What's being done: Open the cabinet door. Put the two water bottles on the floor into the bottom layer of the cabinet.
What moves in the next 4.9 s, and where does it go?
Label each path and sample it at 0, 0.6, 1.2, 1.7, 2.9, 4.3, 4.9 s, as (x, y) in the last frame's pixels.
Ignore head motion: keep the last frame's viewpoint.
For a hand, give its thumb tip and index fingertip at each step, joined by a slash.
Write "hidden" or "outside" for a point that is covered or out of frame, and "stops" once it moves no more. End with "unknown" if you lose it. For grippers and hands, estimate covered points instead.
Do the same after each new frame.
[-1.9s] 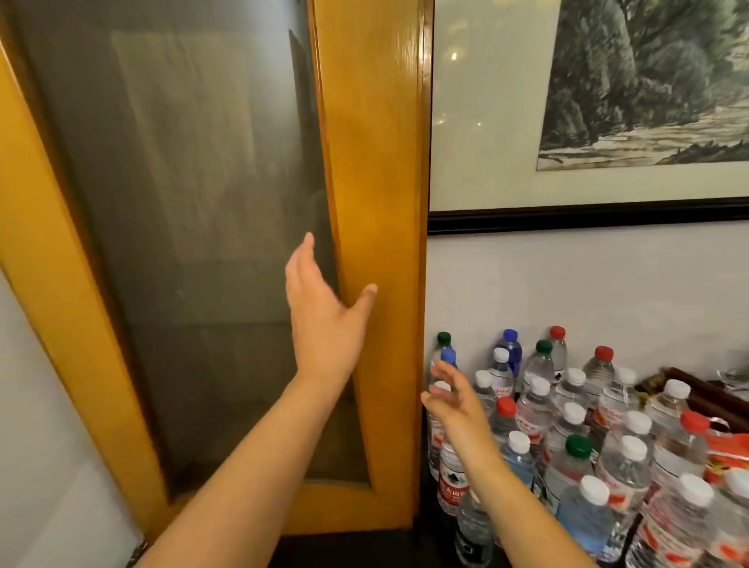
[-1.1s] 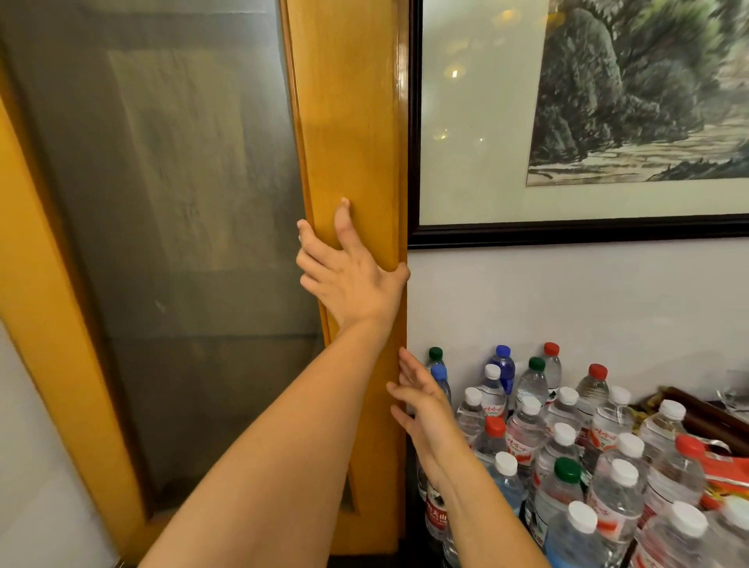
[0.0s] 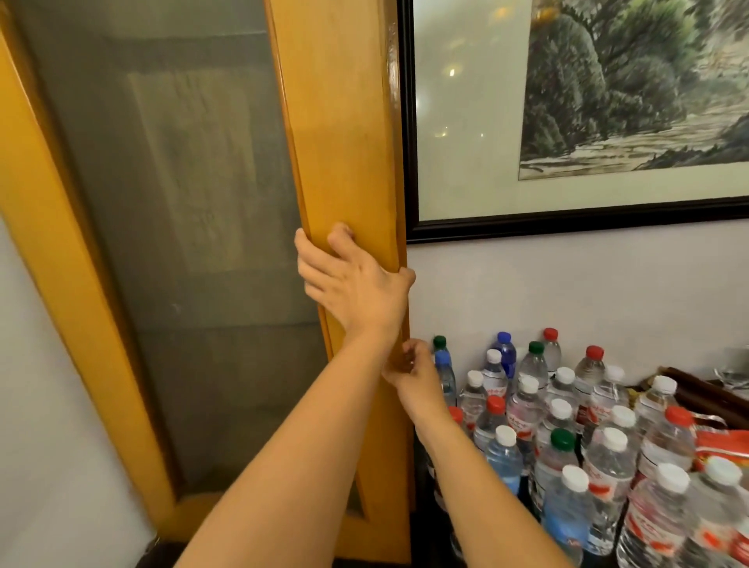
wooden cabinet door with glass panel: (217, 246) (215, 274) (180, 337) (76, 422) outside hidden hidden
left hand: (404, 264)/(343, 233) (400, 284)/(338, 247) (288, 416)/(165, 361) unknown
right hand: (377, 361)/(393, 350) (368, 391)/(390, 380) outside outside unknown

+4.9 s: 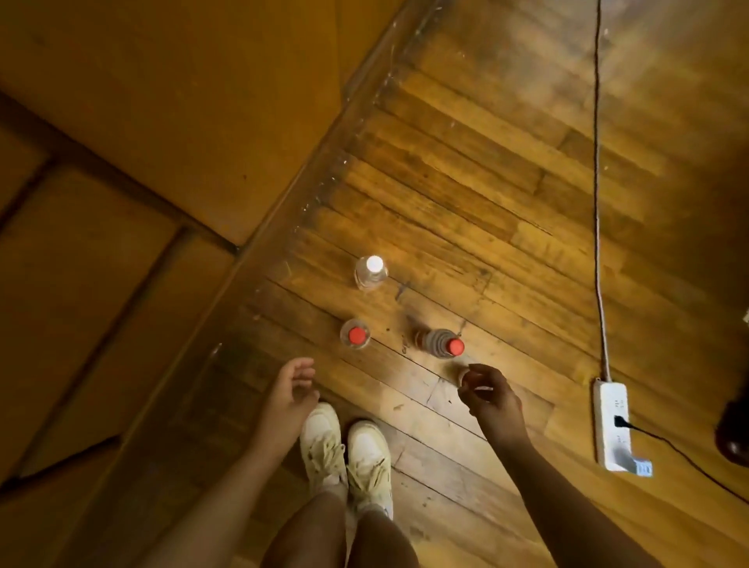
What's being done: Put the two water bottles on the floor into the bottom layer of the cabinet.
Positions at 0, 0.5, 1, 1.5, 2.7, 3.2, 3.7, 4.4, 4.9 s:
red-capped water bottle with red and white label: (355, 335) (355, 335) (354, 335) (294, 375) hidden hidden hidden hidden hidden
red-capped water bottle with red and white label: (439, 343) (439, 343) (439, 342) (491, 389) hidden hidden hidden hidden hidden
left hand: (317, 393)/(316, 362) (345, 361)/(335, 318) (360, 357)/(354, 321) (304, 403)/(290, 358) unknown
right hand: (461, 392)/(465, 372) (436, 370)/(464, 343) (429, 358)/(449, 333) (477, 420)/(501, 357) unknown

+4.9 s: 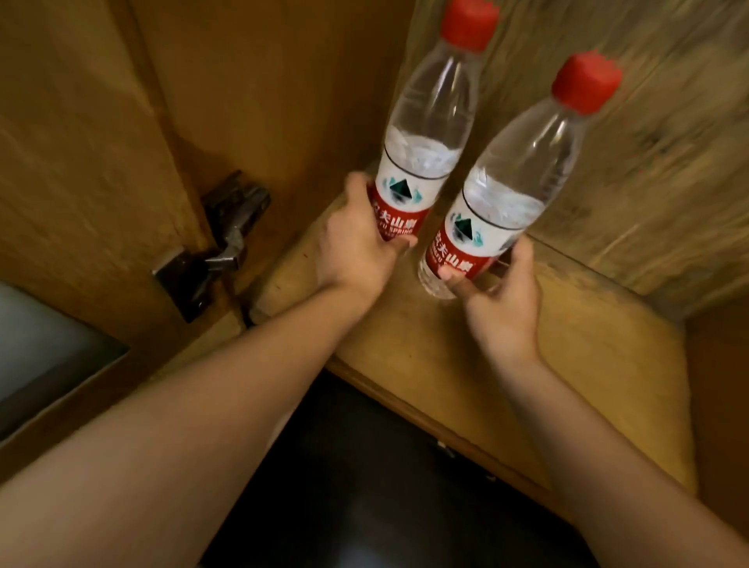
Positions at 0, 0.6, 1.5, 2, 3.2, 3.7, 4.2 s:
red-capped water bottle with red and white label: (421, 146) (410, 94) (409, 85) (410, 86) (406, 97) stops
red-capped water bottle with red and white label: (509, 193) (475, 120) (470, 113) (471, 112) hidden hidden hidden
left hand: (414, 237)/(376, 184) (406, 173)/(366, 131) (406, 213)/(378, 155) (398, 207)/(378, 146) outside outside outside
right hand: (436, 267)/(488, 219) (423, 194)/(476, 154) (425, 179)/(474, 149) (435, 178)/(474, 157) outside unknown

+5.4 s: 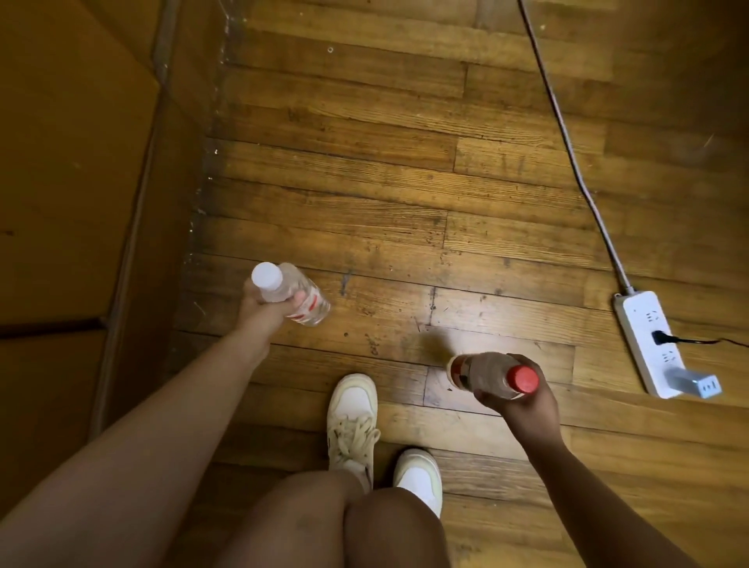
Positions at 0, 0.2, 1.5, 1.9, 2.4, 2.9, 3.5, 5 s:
red-capped water bottle with red and white label: (491, 375) (522, 388) hidden hidden hidden hidden hidden hidden
right hand: (474, 395)/(504, 357) (499, 415)/(528, 366) unknown

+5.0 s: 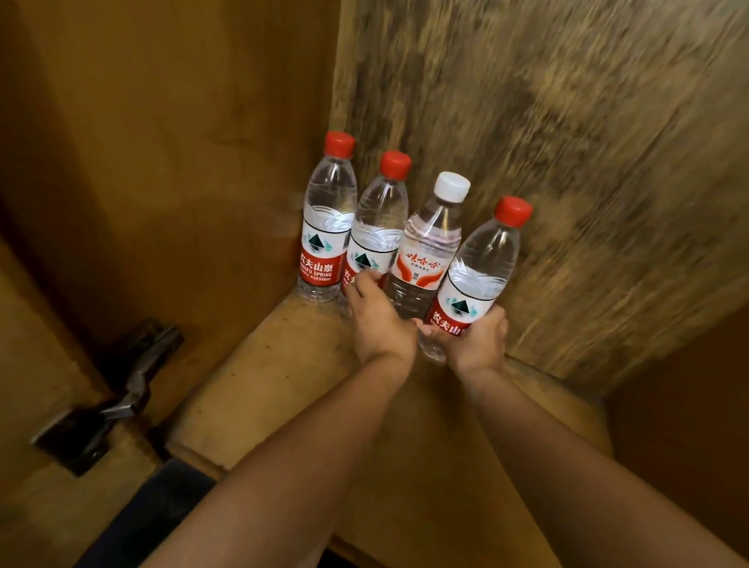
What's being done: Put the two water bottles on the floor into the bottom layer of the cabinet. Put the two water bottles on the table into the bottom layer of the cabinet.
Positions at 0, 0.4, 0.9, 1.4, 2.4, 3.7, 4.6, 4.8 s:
left hand: (417, 318)/(379, 277) (425, 343)/(384, 297) (443, 355)/(410, 290) (447, 357)/(427, 292) outside outside outside outside
right hand: (419, 324)/(478, 304) (425, 321)/(474, 302) (442, 315)/(478, 303) (436, 316)/(472, 304) outside unknown

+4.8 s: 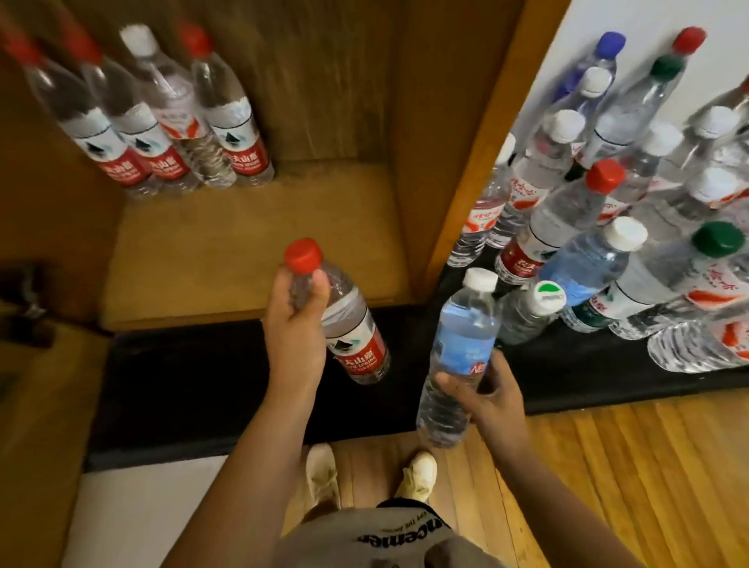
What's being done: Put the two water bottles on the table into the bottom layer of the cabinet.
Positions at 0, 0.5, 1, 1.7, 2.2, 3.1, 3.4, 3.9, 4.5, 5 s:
red-capped water bottle with red and white label: (341, 316) (184, 192) (219, 176) (242, 188) (264, 121) (271, 107) (271, 107) (271, 107) (276, 112) (276, 112)
white-capped water bottle with blue label: (460, 357) (307, 217) (324, 188) (335, 187) (333, 140) (318, 110) stops
left hand: (324, 266)/(326, 257) (207, 165)/(197, 138) (255, 162)/(239, 140) (253, 230)/(260, 226) (297, 179)/(283, 163) (297, 159)/(274, 168) (289, 162)/(273, 164) (291, 168)/(275, 167) (313, 253)/(324, 237) (435, 353)/(456, 349)
right hand: (440, 381)/(455, 344) (311, 259)/(343, 219) (321, 229)/(350, 188) (326, 235)/(353, 191) (325, 187)/(352, 146) (307, 156)/(337, 121) (305, 151)/(335, 119) (305, 157)/(335, 131) (346, 262)/(348, 240) (502, 394)/(497, 374)

